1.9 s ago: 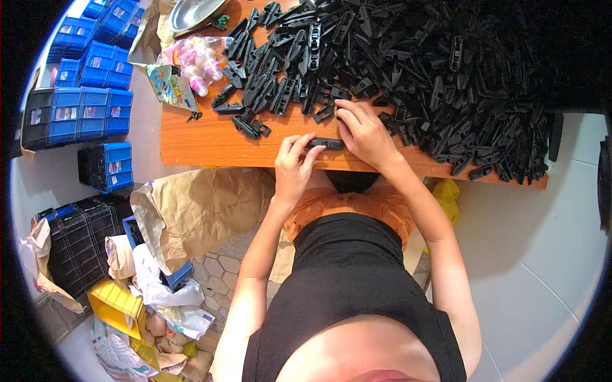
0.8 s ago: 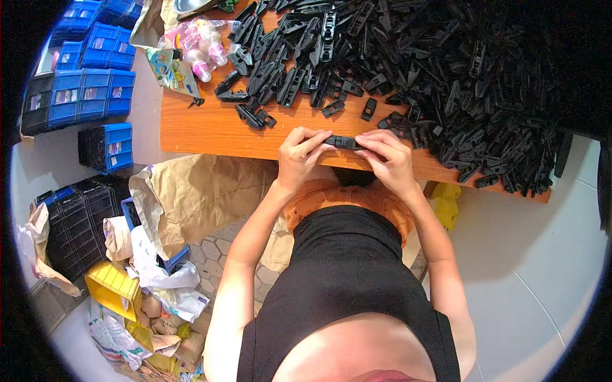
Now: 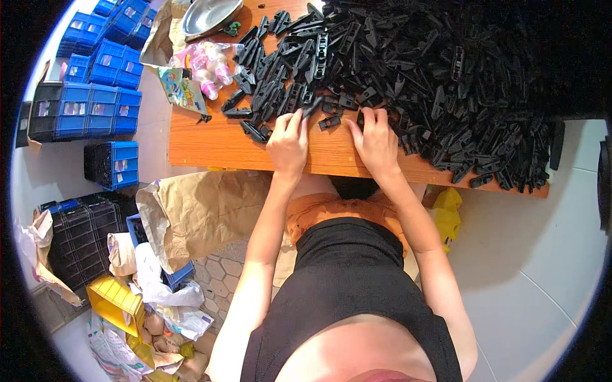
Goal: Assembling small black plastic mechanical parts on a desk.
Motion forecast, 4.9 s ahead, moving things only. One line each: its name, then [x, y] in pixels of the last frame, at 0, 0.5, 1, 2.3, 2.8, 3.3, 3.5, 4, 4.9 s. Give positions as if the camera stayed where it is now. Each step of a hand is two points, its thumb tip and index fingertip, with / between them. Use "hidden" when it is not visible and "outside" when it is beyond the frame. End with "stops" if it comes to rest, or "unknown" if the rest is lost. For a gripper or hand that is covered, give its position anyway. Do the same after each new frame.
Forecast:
long black plastic clip body: [311, 107] [310, 140] [330, 152] [333, 157] [342, 150] [328, 157] [334, 176] hidden hidden
small black plastic insert: [361, 118] [341, 140] [344, 150] [340, 156] hidden hidden hidden hidden hidden
long black plastic clip body: [253, 132] [253, 132] [253, 132] [253, 132] [249, 122] [242, 136] [243, 132] [289, 137] [331, 158]
small black plastic insert: [267, 132] [267, 132] [267, 132] [267, 132] [263, 130] [299, 141] [315, 146] [358, 162] [344, 158]
left hand: [302, 122]/[299, 111] [301, 161]/[300, 147] [317, 159]/[317, 148] [325, 162]/[325, 151] [257, 140]/[248, 126] [252, 147]/[237, 138] [246, 148]/[237, 132] [276, 160]/[282, 142] [318, 164]/[319, 152]
right hand: [353, 125]/[365, 114] [344, 146]/[345, 134] [351, 158]/[348, 141] [344, 164]/[340, 149] [275, 134]/[270, 126] [323, 161]/[313, 144] [332, 180]/[322, 167] [358, 170]/[359, 156] [353, 167]/[350, 153]

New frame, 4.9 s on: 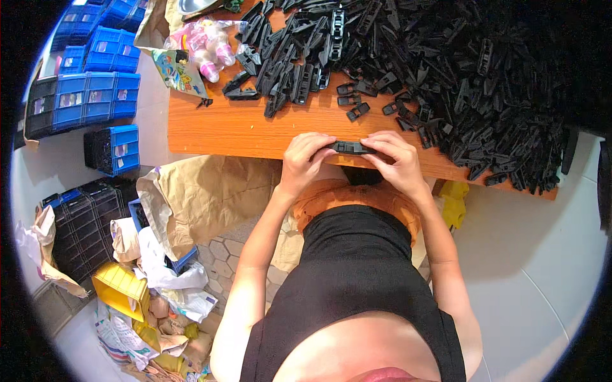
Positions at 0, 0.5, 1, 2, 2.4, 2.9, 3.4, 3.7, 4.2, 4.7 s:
long black plastic clip body: [344, 147] [345, 149] [349, 146] [352, 181] [376, 215] [373, 214] hidden hidden hidden hidden
long black plastic clip body: [273, 105] [273, 105] [273, 105] [273, 105] [273, 105] [273, 105] [273, 105] [273, 105] [273, 105] [324, 145]
small black plastic insert: [359, 112] [359, 112] [359, 112] [359, 112] [359, 112] [359, 112] [359, 112] [356, 114] [365, 128] [365, 141]
left hand: [330, 151]/[330, 140] [333, 154]/[332, 142] [332, 151]/[330, 139] [344, 164]/[345, 141] [368, 166]/[364, 129] [287, 152]/[275, 123] [198, 172]/[195, 173] [233, 115]/[220, 107] [295, 139]/[285, 127] [309, 149]/[310, 134]
right hand: [367, 157]/[364, 142] [367, 158]/[364, 145] [373, 153]/[369, 139] [370, 191]/[365, 179] [386, 222]/[384, 209] [384, 220]/[381, 207] [368, 190]/[365, 177] [355, 120]/[360, 108] [368, 130]/[366, 116] [363, 145]/[365, 130]

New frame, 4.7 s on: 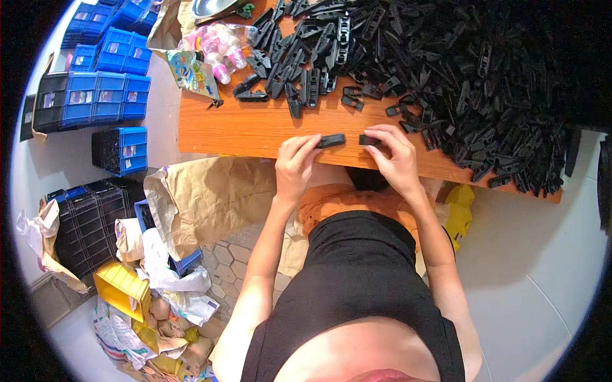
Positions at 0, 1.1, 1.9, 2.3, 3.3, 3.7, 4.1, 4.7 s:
long black plastic clip body: [293, 100] [293, 100] [292, 107] [329, 146] [345, 149] [370, 192] hidden hidden
small black plastic insert: [352, 103] [352, 103] [361, 128] [377, 139] [352, 149] hidden hidden hidden
left hand: [315, 150]/[316, 135] [254, 168]/[240, 153] [301, 113]/[289, 97] [314, 154]/[314, 141] [338, 155]/[340, 143] [356, 197]/[363, 182] [313, 118]/[307, 99] [298, 112]/[293, 104]
right hand: [368, 146]/[369, 131] [377, 169]/[376, 156] [362, 134]/[363, 126] [376, 145]/[372, 125] [358, 156]/[349, 140] [357, 111]/[359, 102] [365, 130]/[368, 124] [372, 116]/[366, 96]

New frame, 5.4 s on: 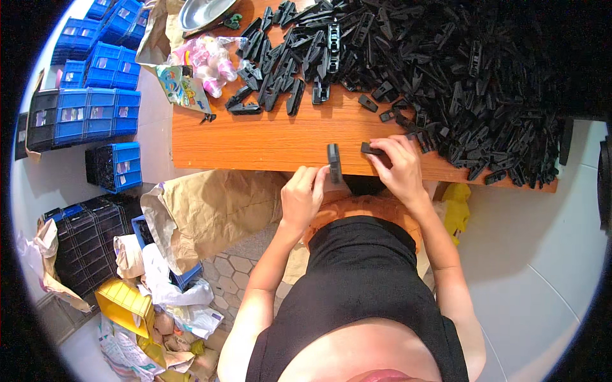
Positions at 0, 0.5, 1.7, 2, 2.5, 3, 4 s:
long black plastic clip body: [334, 162] [345, 148] [328, 141] [332, 142] [333, 146] [352, 180] hidden
small black plastic insert: [368, 103] [368, 103] [358, 119] [346, 142] [343, 146] hidden hidden
long black plastic clip body: [295, 97] [295, 97] [295, 97] [295, 97] [295, 97] [294, 90] [348, 147]
left hand: [319, 171]/[317, 164] [330, 157]/[335, 138] [307, 135]/[303, 129] [315, 145]/[314, 130] [319, 153]/[323, 139] [288, 105]/[279, 97] [335, 152]/[331, 140]
right hand: [372, 156]/[375, 144] [363, 157]/[362, 141] [362, 127]/[360, 110] [354, 149]/[347, 132] [353, 155]/[345, 140] [367, 166]/[363, 153] [372, 125]/[365, 108]

